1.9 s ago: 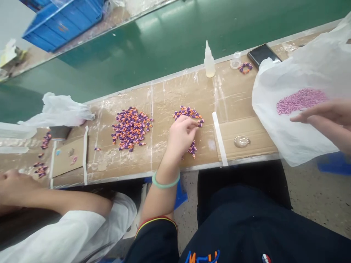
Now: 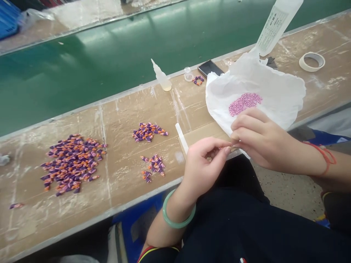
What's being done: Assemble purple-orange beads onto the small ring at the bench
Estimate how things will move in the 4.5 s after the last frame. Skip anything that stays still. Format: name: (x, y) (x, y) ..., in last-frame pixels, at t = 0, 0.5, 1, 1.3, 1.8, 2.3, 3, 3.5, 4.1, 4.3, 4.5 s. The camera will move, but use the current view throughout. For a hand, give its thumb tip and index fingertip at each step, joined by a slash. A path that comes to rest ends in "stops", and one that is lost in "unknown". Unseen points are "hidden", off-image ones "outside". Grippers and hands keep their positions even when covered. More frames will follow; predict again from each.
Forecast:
purple-orange bead: hidden hidden hidden hidden (193, 159) (193, 158) (194, 164) (194, 164) (195, 166) stops
left hand: (231, 148)/(234, 149) (227, 148)/(226, 154) (226, 154)/(224, 160) (218, 152)/(216, 157) (193, 161)/(193, 159) (195, 161)/(194, 158) (196, 171)/(191, 164) (197, 171)/(193, 165) stops
right hand: (237, 140)/(236, 148) (229, 144)/(232, 149) (233, 152)/(236, 158) (229, 151)/(232, 156) (211, 142)/(219, 145) (209, 144)/(217, 146) (201, 160)/(208, 166) (201, 164)/(209, 170) (206, 165)/(216, 169) stops

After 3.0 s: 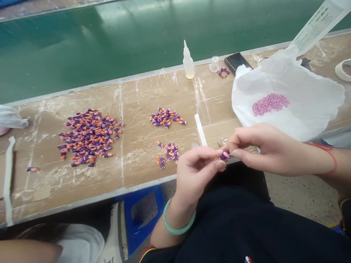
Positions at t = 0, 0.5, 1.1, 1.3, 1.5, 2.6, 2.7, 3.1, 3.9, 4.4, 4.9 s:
purple-orange bead: (224, 156) (225, 156) (227, 158) (228, 159) (228, 159) (224, 162) (224, 164) (224, 167) (215, 183) (227, 181) (232, 181)
left hand: (226, 163)/(221, 156) (228, 164)/(224, 157) (227, 165)/(226, 158) (229, 166)/(228, 159) (227, 165)/(228, 159) (220, 165)/(226, 167) (222, 166)/(226, 167) (222, 172)/(225, 171) (216, 184)/(211, 181) (225, 185)/(223, 185) (231, 180)/(226, 184)
right hand: (233, 154)/(240, 160) (234, 157)/(243, 164) (239, 159)/(252, 165) (240, 160)/(255, 163) (240, 159)/(254, 163) (235, 161)/(233, 167) (236, 162)/(235, 170) (235, 166)/(234, 171) (213, 181)/(237, 182) (222, 172)/(233, 176) (228, 180)/(245, 178)

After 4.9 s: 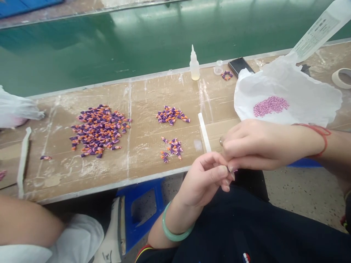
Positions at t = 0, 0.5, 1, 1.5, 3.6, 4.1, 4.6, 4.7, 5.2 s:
purple-orange bead: (232, 170) (237, 169) (239, 171) (203, 171) hidden hidden hidden hidden hidden
small bunch of purple-orange beads: (172, 148) (172, 148) (172, 148) (172, 148) (153, 115) (168, 61) (177, 58) stops
small bunch of purple-orange beads: (172, 115) (172, 115) (172, 115) (172, 115) (172, 115) (172, 115) (175, 115) (180, 121) (181, 124)
left hand: (230, 169)/(226, 174) (234, 170)/(234, 172) (236, 170)/(233, 173) (200, 172)/(198, 172) (155, 97)/(152, 114) (171, 54)/(171, 57) (180, 119)/(179, 108) (187, 123)/(187, 115) (185, 130)/(186, 130)
right hand: (228, 167)/(243, 168) (232, 159)/(243, 167) (237, 168)/(250, 174) (240, 157)/(235, 164) (227, 187)/(228, 193) unknown

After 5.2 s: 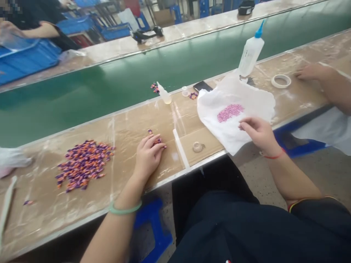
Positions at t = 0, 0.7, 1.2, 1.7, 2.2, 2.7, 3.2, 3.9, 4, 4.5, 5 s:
purple-orange bead: hidden hidden (191, 161) (210, 156) (210, 157) (211, 155) (210, 155) (209, 155) (209, 156) (209, 155) (187, 156)
small bunch of purple-orange beads: (159, 142) (154, 148) stops
left hand: (164, 147)/(166, 147) (149, 146)/(149, 145) (187, 151)/(188, 159) (207, 145)/(213, 147) (207, 147)/(212, 147) (209, 145)/(215, 148) (207, 146)/(209, 152) (205, 148)/(205, 156) (205, 149)/(204, 156) (205, 149)/(204, 156) (186, 155)/(183, 157)
right hand: (243, 124)/(239, 125) (234, 118)/(236, 120) (228, 123)/(231, 127) (210, 139)/(213, 145) (214, 141)/(209, 145) (213, 140)/(213, 147) (211, 141)/(215, 147) (208, 143)/(208, 149) (209, 146)/(211, 152) (210, 147)/(212, 152) (205, 143)/(209, 145)

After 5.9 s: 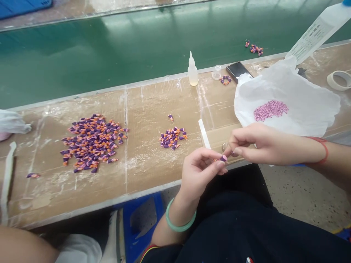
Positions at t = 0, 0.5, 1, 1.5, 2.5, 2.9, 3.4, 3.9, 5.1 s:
purple-orange bead: (224, 158) (228, 160) (229, 160) (228, 159) (187, 155) stops
left hand: (226, 163)/(220, 160) (233, 169)/(224, 164) (234, 170)/(230, 165) (234, 166)/(230, 164) (180, 138)/(180, 143) (190, 146)/(184, 149) (196, 152)/(191, 155) (194, 151)/(187, 153) (200, 154)/(190, 152)
right hand: (235, 152)/(240, 157) (238, 161)/(243, 168) (240, 162)/(239, 169) (237, 160)/(240, 167) (287, 115)/(280, 116) (278, 117)/(276, 120) (280, 119)/(275, 120) (295, 119)/(292, 125) (312, 147)/(297, 149)

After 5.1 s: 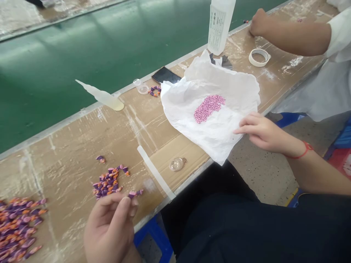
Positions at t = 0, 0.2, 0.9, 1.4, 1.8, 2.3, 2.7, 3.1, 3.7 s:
purple-orange bead: (132, 195) (132, 194) (130, 196) (118, 201) (119, 205) (117, 206) (119, 204) (118, 206) (124, 209)
left hand: (135, 198)/(125, 200) (134, 198)/(124, 200) (130, 198)/(123, 200) (119, 201)/(112, 206) (120, 205)/(112, 210) (118, 208)/(112, 212) (119, 206)/(113, 211) (117, 206)/(112, 212) (122, 210)/(116, 215)
right hand: (251, 132)/(240, 139) (248, 132)/(251, 140) (217, 118)/(219, 119) (270, 132)/(267, 131) (237, 115)/(238, 119) (220, 112)/(220, 113) (222, 112)/(220, 113) (221, 111)/(222, 113) (223, 111)/(232, 113)

